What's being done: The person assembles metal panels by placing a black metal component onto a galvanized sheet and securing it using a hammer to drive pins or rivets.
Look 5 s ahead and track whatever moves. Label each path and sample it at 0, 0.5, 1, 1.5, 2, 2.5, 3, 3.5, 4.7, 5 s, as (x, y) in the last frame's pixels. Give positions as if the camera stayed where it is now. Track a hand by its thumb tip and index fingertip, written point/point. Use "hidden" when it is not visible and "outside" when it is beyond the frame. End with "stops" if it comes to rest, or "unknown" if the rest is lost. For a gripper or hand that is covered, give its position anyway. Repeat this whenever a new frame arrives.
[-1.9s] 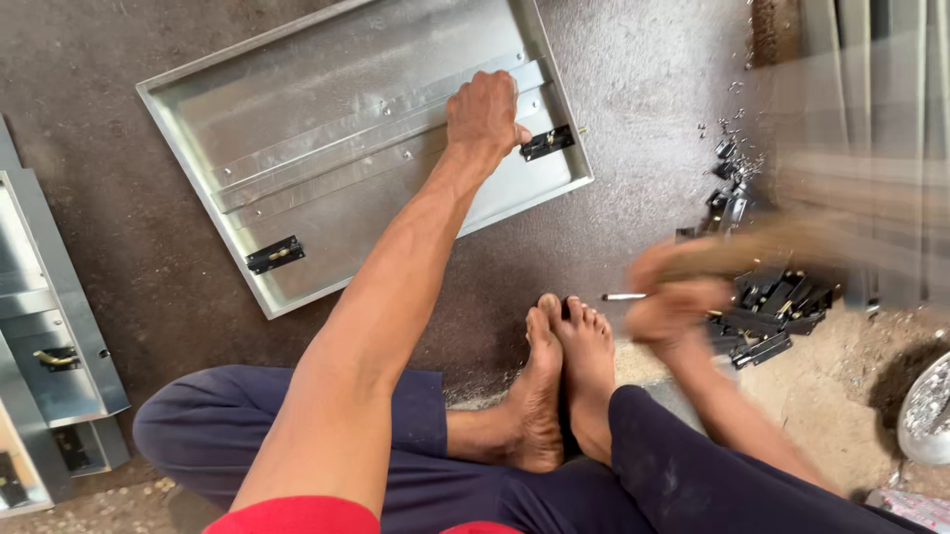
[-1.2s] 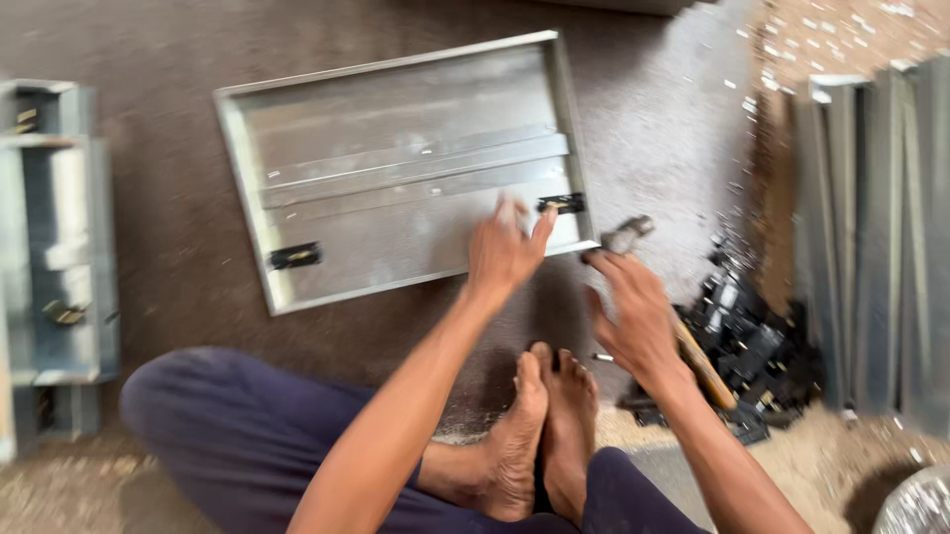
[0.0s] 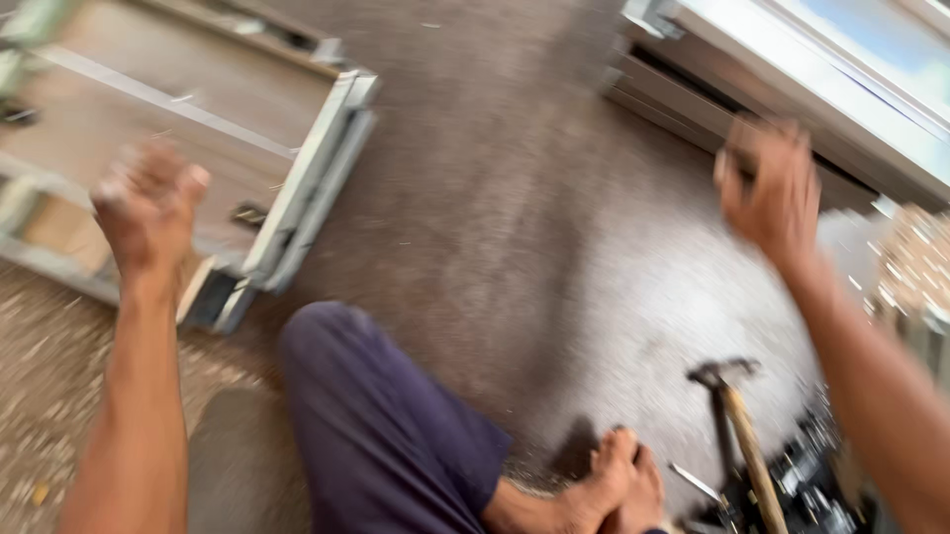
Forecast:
galvanized metal panel with center rib: (824, 67) (739, 184) (633, 241) (610, 261) stops
wooden-handled hammer: (742, 438) (742, 438) (742, 438) (742, 438) (742, 438) (742, 438) (742, 438) (742, 438) (769, 390) (740, 347)
black latch with brass pin: hidden hidden hidden (938, 473) (801, 263) (783, 251) (784, 253) (802, 249) (790, 259) (783, 256)
left hand: (200, 173)/(161, 151) (625, 307)/(612, 324) (635, 350)/(616, 337) (721, 397)/(693, 389) (664, 273)/(686, 242) (659, 273)/(680, 255) (667, 270)/(679, 267) (681, 277)/(686, 260) (693, 277)/(689, 269) (687, 278)/(685, 271)
right hand: (723, 163)/(735, 150) (644, 289)/(642, 246) (767, 459)/(782, 440) (813, 452)/(828, 455) (831, 375)/(844, 374) (825, 355)/(826, 355) (779, 316)/(773, 310) (718, 285)/(725, 281) (787, 428)/(791, 423) (759, 385)/(746, 410)

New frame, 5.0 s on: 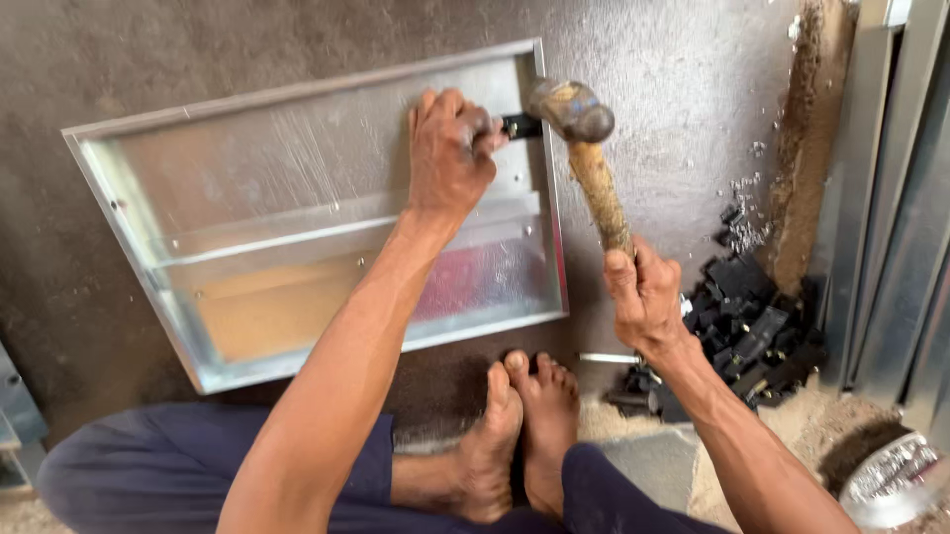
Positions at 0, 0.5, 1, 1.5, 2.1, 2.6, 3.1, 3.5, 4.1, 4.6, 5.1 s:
wooden-handled hammer: (600, 193) (598, 160) (585, 83) (585, 184) (598, 161) (678, 177) (700, 255) (688, 228) (734, 196) (762, 256) (690, 261)
black latch with brass pin: (515, 128) (518, 126) (515, 131) (516, 132) (520, 129) (540, 138) stops
slim steel rod punch: (609, 357) (609, 357) (609, 357) (609, 357) (609, 357) (609, 357) (557, 129) (542, 87) (562, 116) (702, 294) (702, 294)
thick steel punch: (637, 389) (637, 389) (637, 389) hidden hidden hidden hidden hidden hidden hidden (561, 187)
left hand: (497, 143)/(487, 137) (500, 135)/(490, 130) (502, 138)/(493, 125) (503, 139)/(491, 137) (497, 140)/(490, 140) (530, 203)/(530, 185) (557, 171)/(570, 153) (522, 100)/(533, 67) (517, 117)/(530, 94) (626, 334)/(631, 318) (575, 232)/(580, 210)
right hand: (611, 253)/(615, 275) (607, 216)/(612, 250) (528, 148)/(564, 142) (590, 243)/(605, 270) (597, 230)/(608, 260) (666, 245)/(664, 278) (696, 306)/(688, 345) (692, 299)/(676, 331) (675, 280)/(669, 305) (735, 304)/(720, 338) (686, 312)/(683, 351)

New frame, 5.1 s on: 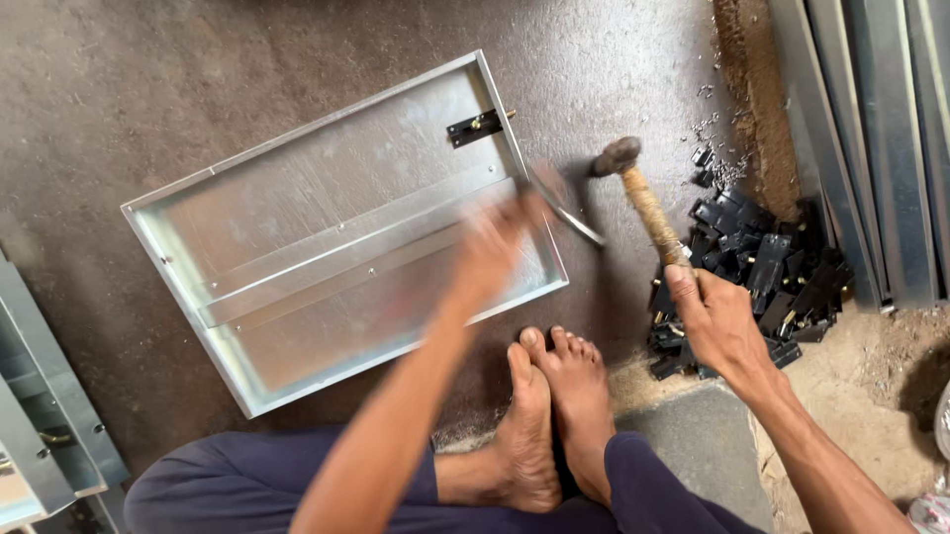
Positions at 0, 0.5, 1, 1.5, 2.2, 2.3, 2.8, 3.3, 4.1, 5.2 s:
galvanized metal panel with center rib: (349, 237) (349, 237) (349, 237) (349, 237) (349, 237) (360, 248) (318, 227) (367, 232) stops
wooden-handled hammer: (650, 215) (654, 177) (740, 82) (671, 234) (722, 303) (722, 303) (722, 303) (711, 290) (560, 193) (648, 155)
black latch with brass pin: (475, 129) (475, 129) (475, 129) (475, 129) (475, 129) (475, 129) (468, 94) (469, 116) stops
thick steel punch: (534, 185) (503, 115) (494, 100) (510, 157) (666, 317) stops
left hand: (547, 215)/(548, 197) (481, 122)/(494, 92) (477, 110)/(489, 89) (495, 153)/(493, 131) (450, 325)/(431, 315) (454, 356)/(432, 335) (383, 264)/(368, 277) (456, 311)/(441, 310) (481, 121)/(442, 71) (478, 125)/(432, 25)
right hand: (674, 270)/(686, 311) (685, 262)/(671, 290) (678, 226)/(654, 239) (691, 297)/(720, 313) (643, 124)/(645, 116) (638, 133)/(639, 117) (504, 172)/(505, 148) (743, 335)/(782, 321) (596, 260)/(606, 279) (617, 241)/(612, 265)

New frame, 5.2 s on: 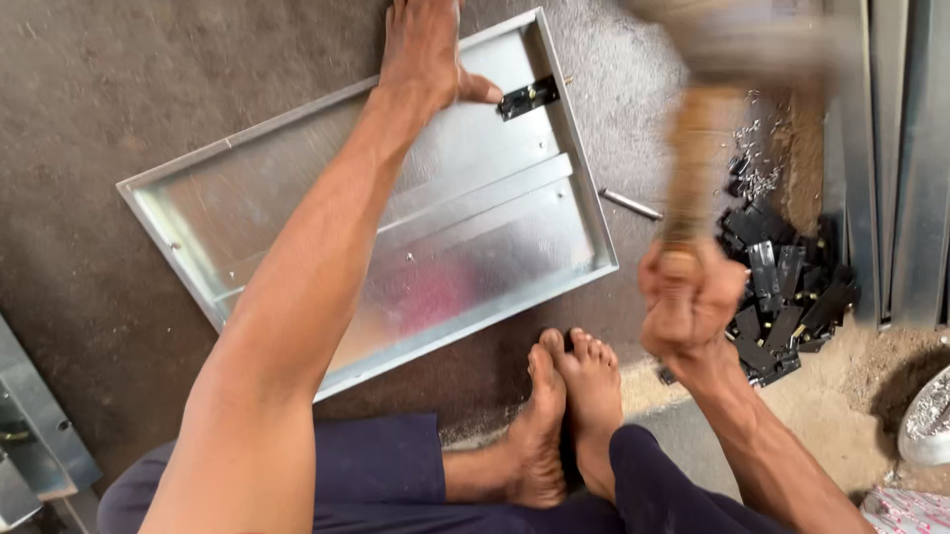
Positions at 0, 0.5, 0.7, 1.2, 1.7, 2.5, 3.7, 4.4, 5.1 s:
galvanized metal panel with center rib: (378, 211) (378, 211) (378, 211) (378, 211) (378, 211) (265, 207) (341, 161) stops
wooden-handled hammer: (701, 156) (800, 168) (616, 185) (657, 181) (636, 149) stops
black latch with brass pin: (528, 98) (528, 98) (528, 98) (528, 98) (528, 98) (15, 348) (194, 265) stops
black latch with brass pin: hidden hidden hidden hidden hidden hidden (422, 200) (475, 176) (505, 157)
left hand: (498, 99)/outside (495, 103)/outside (499, 102)/outside (517, 82)/(480, 7) (514, 240)/(490, 211) (284, 349)/(269, 308) (440, 225)/(429, 180) (475, 195)/(469, 171) (497, 180)/(492, 160)
right hand: (660, 248)/(642, 268) (682, 234)/(653, 255) (649, 226)/(633, 255) (674, 258)/(669, 278) (633, 215)/(640, 188) (431, 328)/(432, 298) (724, 144)/(739, 127) (553, 166)/(558, 134) (527, 174)/(538, 169)

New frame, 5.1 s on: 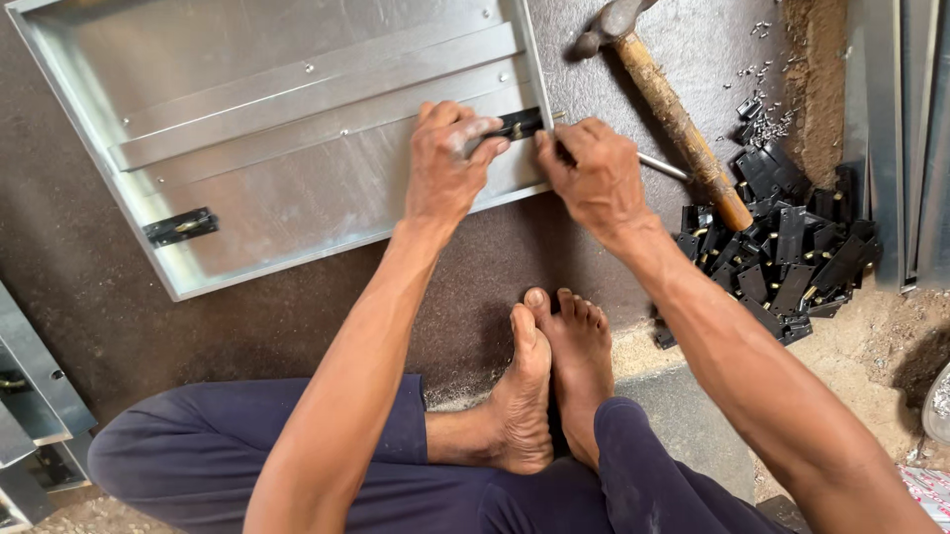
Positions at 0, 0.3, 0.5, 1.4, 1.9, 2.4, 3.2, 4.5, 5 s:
wooden-handled hammer: (671, 116) (671, 116) (673, 83) (607, 151) (796, 208) (671, 224) (666, 169) (798, 175) outside
black latch with brass pin: (517, 125) (529, 123) (530, 117) (529, 119) (542, 123) stops
slim steel rod punch: (663, 168) (663, 168) (663, 168) (663, 168) (600, 128) (530, 84) (521, 82) (673, 299) (673, 299)
thick steel punch: (691, 274) (691, 274) (691, 274) (691, 274) (691, 274) hidden hidden (551, 100) (543, 94)
left hand: (504, 148)/(498, 126) (522, 145)/(508, 120) (519, 135)/(510, 122) (514, 124)/(505, 114) (662, 139)/(682, 125) (530, 99)/(540, 74) (529, 95)/(545, 75) (515, 114)/(549, 76) (514, 113)/(537, 77)
right hand: (536, 141)/(549, 135) (670, 135)/(715, 110) (699, 127)/(729, 128) (624, 204)/(624, 224) (779, 280)/(763, 309) (698, 298)/(684, 316) (707, 268)/(692, 282) (778, 300)/(741, 313) (763, 282)/(719, 275)

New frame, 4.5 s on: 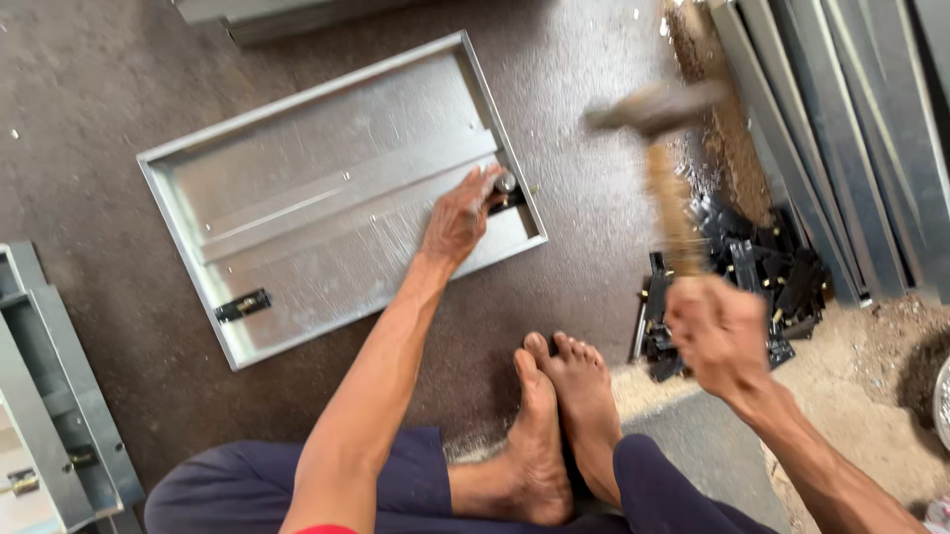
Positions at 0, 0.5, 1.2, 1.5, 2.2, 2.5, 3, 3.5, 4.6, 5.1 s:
galvanized metal panel with center rib: (344, 200) (344, 200) (344, 200) (344, 200) (347, 190) (341, 190) (311, 175) (337, 204) stops
wooden-handled hammer: (671, 200) (759, 182) (659, 271) (670, 275) (670, 275) (670, 275) (670, 275) (658, 269) (564, 240) (553, 230)
black latch with brass pin: (242, 306) (242, 306) (242, 306) (242, 306) (242, 306) (224, 297) (151, 260) (259, 296) stops
black latch with brass pin: (506, 202) (506, 202) (506, 202) (506, 202) (506, 202) (495, 181) (493, 92) (493, 166) stops
thick steel punch: (505, 184) (497, 181) (613, 285) (613, 285) (613, 285) (613, 285) (613, 285) (613, 285) hidden hidden
left hand: (480, 198)/(500, 168) (480, 198)/(493, 171) (503, 203)/(491, 189) (493, 270)/(464, 233) (482, 267)/(462, 258) (476, 261)/(457, 256) (453, 175)/(431, 171) (479, 247)/(470, 238) (486, 250)/(478, 244) (486, 249)/(479, 239)
right hand: (689, 293)/(673, 315) (668, 277)/(646, 285) (692, 267)/(704, 260) (672, 140)/(678, 131) (672, 145)/(680, 140) (618, 189)/(615, 180) (510, 207)/(512, 166) (696, 314)/(723, 307) (592, 290)/(598, 314) (583, 286)/(597, 313)

